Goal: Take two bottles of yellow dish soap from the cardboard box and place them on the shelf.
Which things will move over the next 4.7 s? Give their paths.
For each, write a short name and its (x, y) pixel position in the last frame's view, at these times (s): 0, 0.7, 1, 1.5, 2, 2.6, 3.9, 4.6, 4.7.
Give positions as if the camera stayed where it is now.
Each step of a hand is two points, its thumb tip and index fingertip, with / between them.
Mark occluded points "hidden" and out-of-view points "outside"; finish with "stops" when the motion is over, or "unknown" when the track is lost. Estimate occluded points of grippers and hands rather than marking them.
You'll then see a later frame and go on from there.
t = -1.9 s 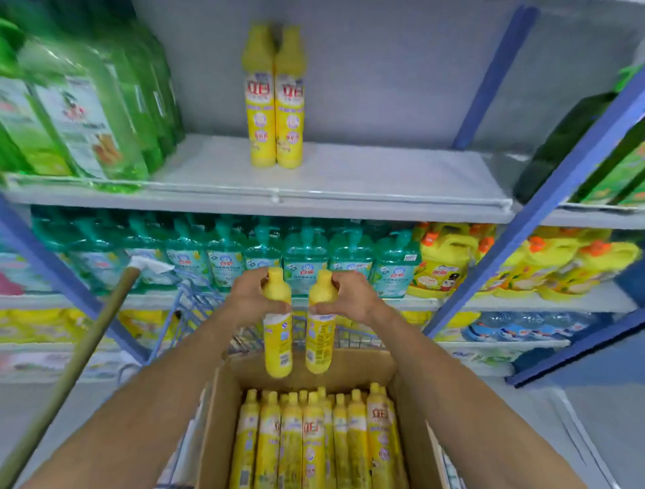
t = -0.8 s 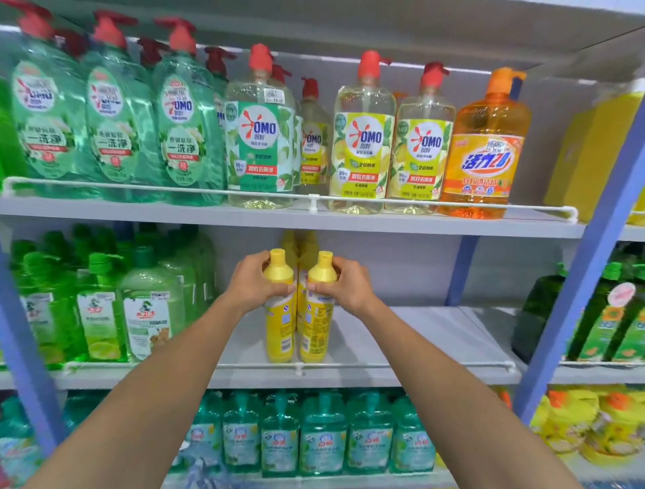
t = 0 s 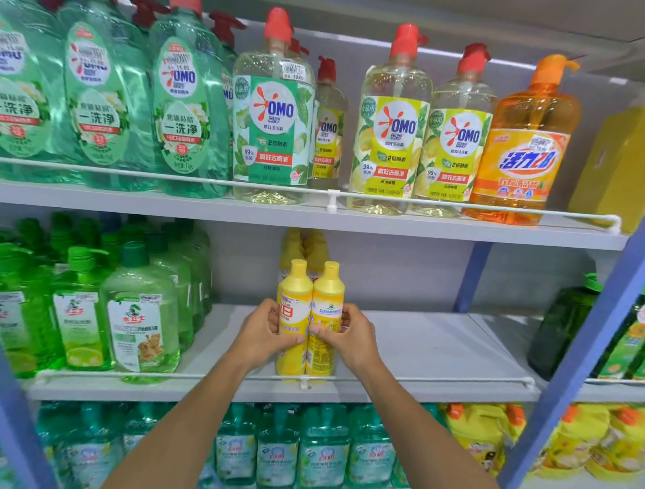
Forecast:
yellow dish soap bottle: (293, 320) (294, 317) (292, 317) (291, 317) (290, 315) (289, 314) (289, 307) (290, 300) (290, 299)
yellow dish soap bottle: (324, 321) (325, 318) (323, 318) (321, 318) (319, 316) (318, 315) (318, 309) (317, 302) (316, 301)
left hand: (303, 342)/(288, 318) (310, 351)/(295, 318) (304, 356)/(291, 324) (300, 354)/(290, 326) (299, 350)/(286, 327) (300, 347)/(281, 331) (296, 350)/(286, 329) (295, 339)/(282, 322) (295, 338)/(282, 322)
right hand: (310, 329)/(330, 311) (308, 338)/(329, 320) (309, 338)/(326, 320) (311, 332)/(325, 315) (310, 333)/(323, 314) (310, 334)/(323, 315) (303, 350)/(318, 335) (301, 337)/(315, 327) (301, 337)/(315, 327)

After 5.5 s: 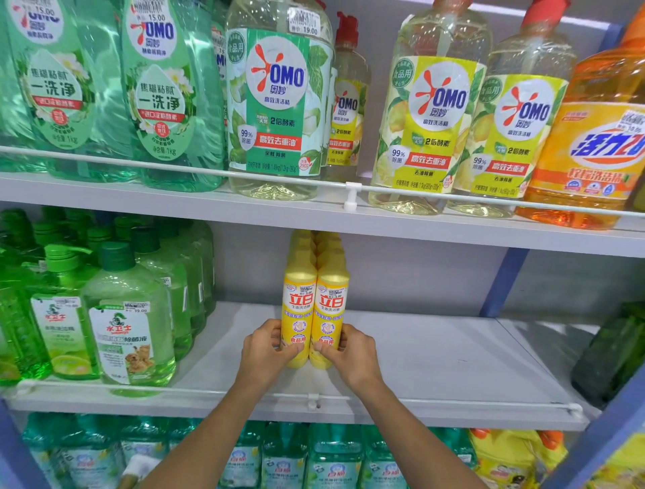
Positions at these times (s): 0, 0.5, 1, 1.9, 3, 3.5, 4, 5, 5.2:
yellow dish soap bottle: (298, 309) (295, 314) (302, 258) stops
yellow dish soap bottle: (329, 311) (326, 316) (336, 261) stops
yellow dish soap bottle: hidden hidden hidden outside outside outside outside (315, 456) (307, 392)
yellow dish soap bottle: hidden hidden hidden outside outside outside outside (368, 452) (358, 389)
left hand: (306, 345)/(291, 328) (296, 363)/(275, 337) outside/(287, 480) outside outside outside outside (329, 406)/(313, 356) (324, 343)/(307, 299)
right hand: (313, 344)/(327, 331) (319, 368)/(336, 341) outside/(345, 469) outside outside outside outside (351, 404)/(356, 359) (344, 343)/(351, 303)

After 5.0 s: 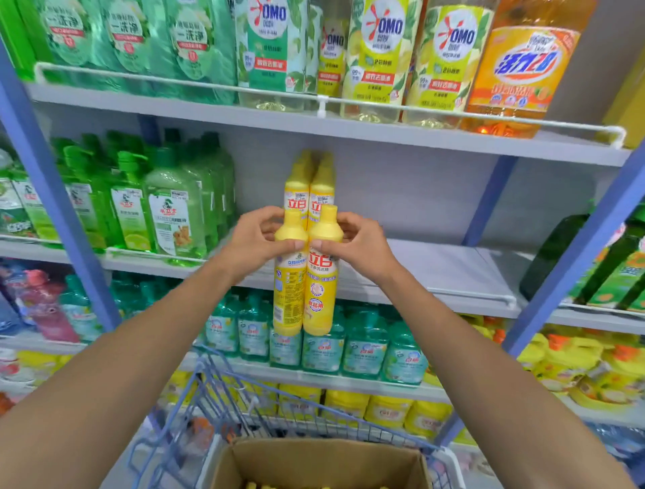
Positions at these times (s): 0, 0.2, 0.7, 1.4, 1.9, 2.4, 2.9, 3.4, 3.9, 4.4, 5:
yellow dish soap bottle: (290, 274) (286, 234) (283, 213) (284, 217) (287, 222) (288, 227) (288, 225) stops
yellow dish soap bottle: (322, 272) (318, 233) (313, 214) (312, 224) (314, 226) stops
left hand: (302, 249)/(295, 223) (299, 206)/(291, 181) (298, 190)/(290, 166) (299, 199)/(291, 177) (292, 223)/(290, 204) (291, 246)/(291, 226) (298, 248)/(286, 227) (299, 246)/(285, 230) (297, 248)/(287, 231) (298, 242)/(285, 226) (298, 242)/(285, 228)
right hand: (316, 248)/(323, 226) (312, 208)/(321, 187) (308, 194)/(317, 175) (309, 208)/(318, 189) (309, 222)/(323, 205) (313, 226)/(323, 209) (308, 227)/(322, 219) (308, 235)/(322, 223) (309, 244)/(323, 228) stops

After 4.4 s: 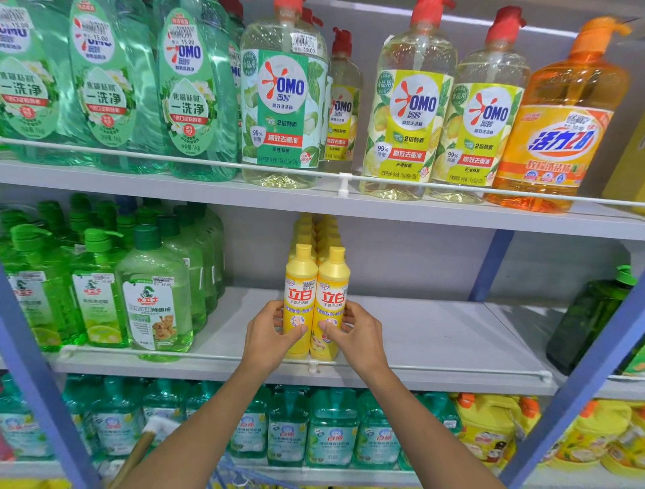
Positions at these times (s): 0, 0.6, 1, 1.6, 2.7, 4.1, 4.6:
yellow dish soap bottle: hidden hidden hidden outside outside outside (420, 359)
yellow dish soap bottle: hidden hidden hidden outside outside outside (453, 362)
left hand: (307, 326)/(290, 305) (307, 327)/(290, 308) (308, 399)/(288, 358) outside outside outside/(363, 440) (418, 327)/(409, 289)
right hand: (320, 324)/(332, 304) (320, 326)/(333, 307) (337, 373)/(349, 341) outside outside (396, 474)/(406, 457) (427, 317)/(438, 297)

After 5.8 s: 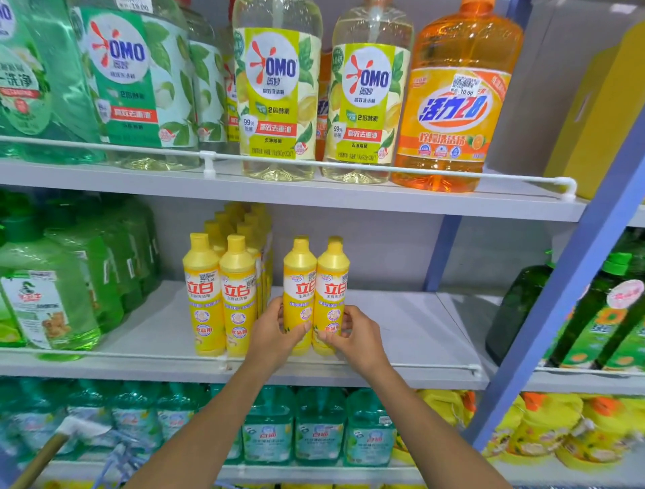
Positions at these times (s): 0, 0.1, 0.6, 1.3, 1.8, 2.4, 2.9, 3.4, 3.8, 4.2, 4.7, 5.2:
yellow dish soap bottle: (298, 295) (300, 291) (302, 273) (300, 250) (300, 244) (301, 245) (301, 238) stops
yellow dish soap bottle: (330, 296) (329, 292) (331, 273) (323, 250) (322, 246) (324, 247) (323, 240) stops
left hand: (311, 325)/(296, 301) (310, 321)/(296, 300) (314, 311)/(303, 291) (310, 288)/(297, 283) (310, 282)/(297, 275) (311, 285)/(297, 274) (325, 325)/(303, 304) (281, 441)/(265, 382) outside outside outside outside
right hand: (317, 335)/(333, 314) (314, 333)/(331, 315) (314, 320)/(331, 310) (307, 289)/(321, 284) (310, 287)/(322, 280) (313, 288)/(323, 278) (327, 318)/(340, 296) (300, 430)/(330, 379) outside outside outside outside

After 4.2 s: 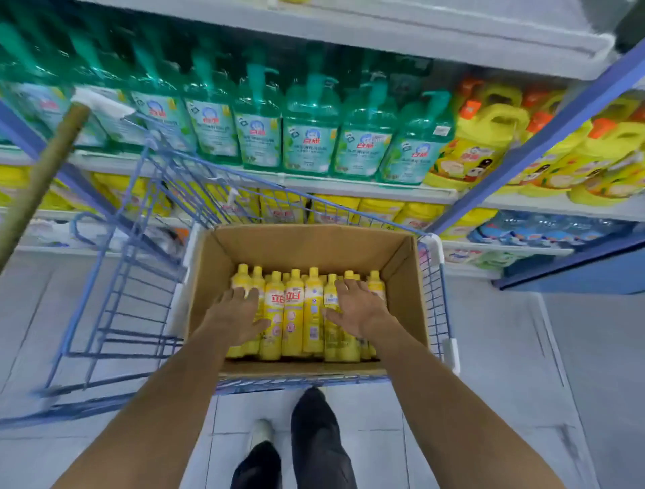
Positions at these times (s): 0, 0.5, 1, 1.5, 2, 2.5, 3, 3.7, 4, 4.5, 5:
yellow dish soap bottle: (239, 311) (239, 311) (239, 311) (245, 317) (272, 294) (312, 177) outside outside outside outside outside
yellow dish soap bottle: (350, 318) (350, 318) (350, 318) (348, 316) (330, 285) (362, 162) outside outside outside outside outside
left hand: (270, 318)/(253, 288) (266, 282)/(245, 270) (260, 290)/(245, 279) (264, 298)/(254, 292) (288, 277)/(281, 266) (336, 151)/(330, 119) outside outside outside outside outside
right hand: (323, 306)/(339, 279) (340, 289)/(355, 277) (339, 295)/(356, 285) (337, 296)/(356, 287) (324, 279)/(335, 271) (366, 150)/(381, 115) outside outside outside outside outside

